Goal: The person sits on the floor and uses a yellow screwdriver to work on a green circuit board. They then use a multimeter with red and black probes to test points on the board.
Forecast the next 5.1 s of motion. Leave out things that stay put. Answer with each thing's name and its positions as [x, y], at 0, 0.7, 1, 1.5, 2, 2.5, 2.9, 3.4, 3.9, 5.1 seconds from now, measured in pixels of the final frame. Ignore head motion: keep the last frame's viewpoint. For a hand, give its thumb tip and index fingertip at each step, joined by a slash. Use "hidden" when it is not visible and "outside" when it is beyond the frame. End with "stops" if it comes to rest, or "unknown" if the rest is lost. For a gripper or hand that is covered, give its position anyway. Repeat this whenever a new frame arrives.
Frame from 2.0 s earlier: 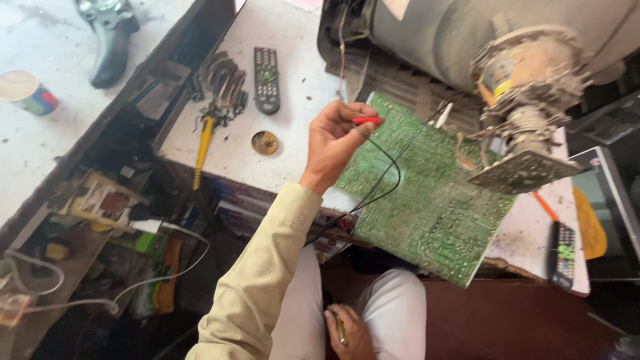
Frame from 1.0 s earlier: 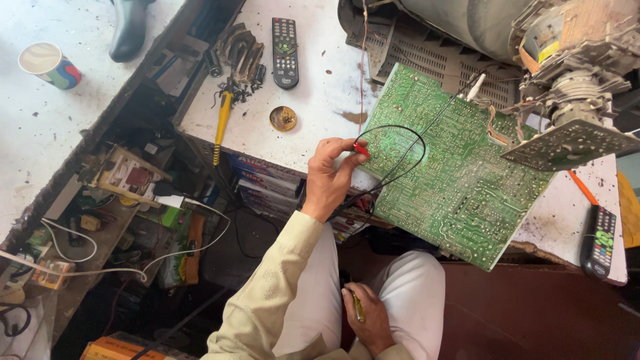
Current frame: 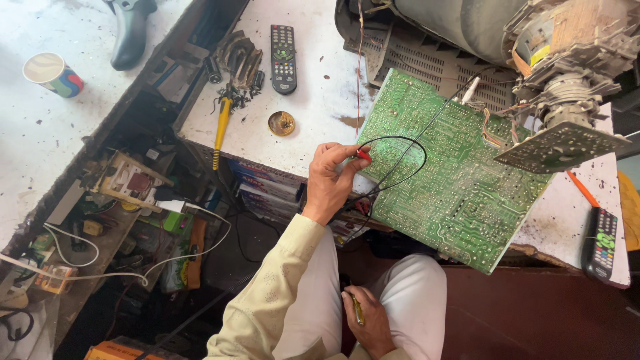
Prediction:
red test probe with black lead: [363, 156] [357, 138] [362, 138] [363, 140] [364, 144] [358, 143] [358, 143] [361, 145] [358, 146] [363, 159]
yellow screwdriver: [357, 311] [351, 288] stops
left hand: [364, 162]/[367, 149] [360, 144]/[357, 136] [364, 145]/[362, 135] [364, 146]/[363, 135] [362, 148]/[362, 141] [357, 148]/[355, 141] [358, 148]/[357, 142] [359, 150]/[359, 142] [356, 151]/[357, 141] [361, 163]/[364, 154]
right hand: [345, 295]/[347, 290] [344, 278]/[345, 277] stops

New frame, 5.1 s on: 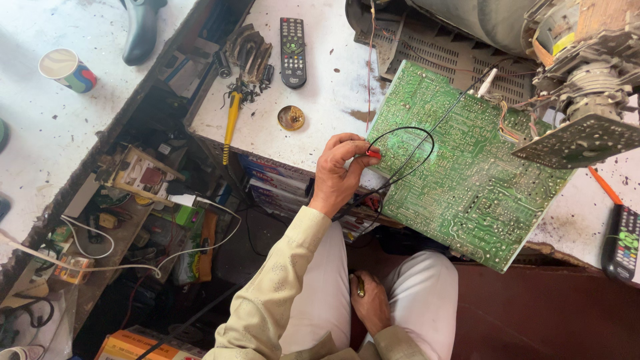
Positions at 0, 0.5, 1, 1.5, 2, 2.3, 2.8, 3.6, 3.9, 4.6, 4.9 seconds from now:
red test probe with black lead: [372, 154] [366, 148] [367, 150] [368, 149] [362, 145] [364, 147] [366, 148] [369, 152] [368, 152] [371, 148] [368, 146]

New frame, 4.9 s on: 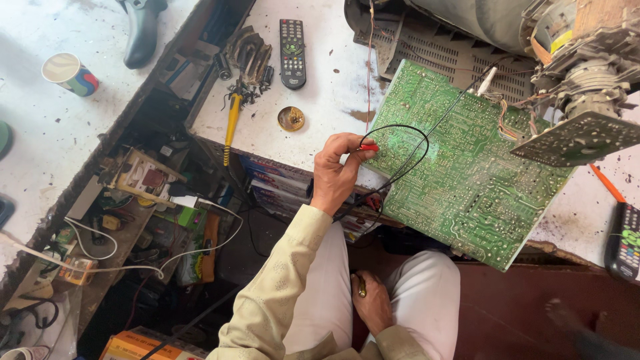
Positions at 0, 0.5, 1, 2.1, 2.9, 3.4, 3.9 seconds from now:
red test probe with black lead: [368, 147] [320, 166] [264, 188] [344, 216] [394, 252] [411, 193] [396, 172]
yellow screwdriver: [361, 286] [369, 290] [435, 305] [573, 215] [571, 196] stops
left hand: [368, 153]/[369, 145] [343, 180]/[352, 170] [263, 195]/[261, 183] [342, 220]/[351, 196] [382, 255]/[391, 217] [362, 169]/[358, 149] [367, 163]/[366, 157]
right hand: [355, 276]/[357, 274] [358, 277]/[362, 270] [425, 298]/[424, 265] [575, 225]/[578, 195] [388, 258]/[394, 235] [409, 199]/[417, 185] [394, 175]/[400, 174]

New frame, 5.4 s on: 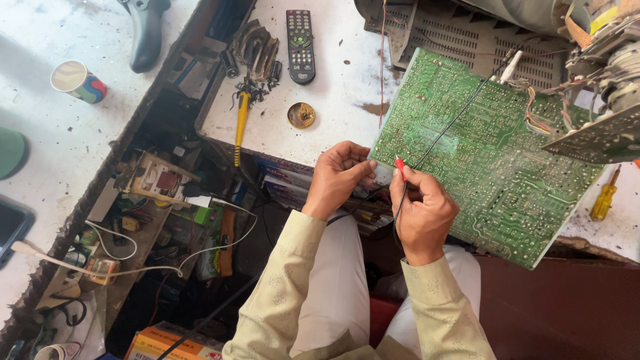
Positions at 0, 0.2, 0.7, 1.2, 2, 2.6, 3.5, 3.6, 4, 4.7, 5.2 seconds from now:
red test probe with black lead: [400, 166] [399, 166] [399, 165] [399, 165] [394, 154] [393, 150] [394, 148] [394, 148] [393, 149] [393, 148] [400, 155]
right hand: [397, 171]/[404, 171] [397, 171]/[404, 172] [396, 171]/[403, 172] [396, 172]/[403, 173] [391, 160]/[400, 160] [391, 156]/[396, 157] [390, 155]/[394, 159] [390, 155]/[395, 158] [391, 157]/[397, 157] [390, 157]/[395, 158] [396, 163]/[403, 162]

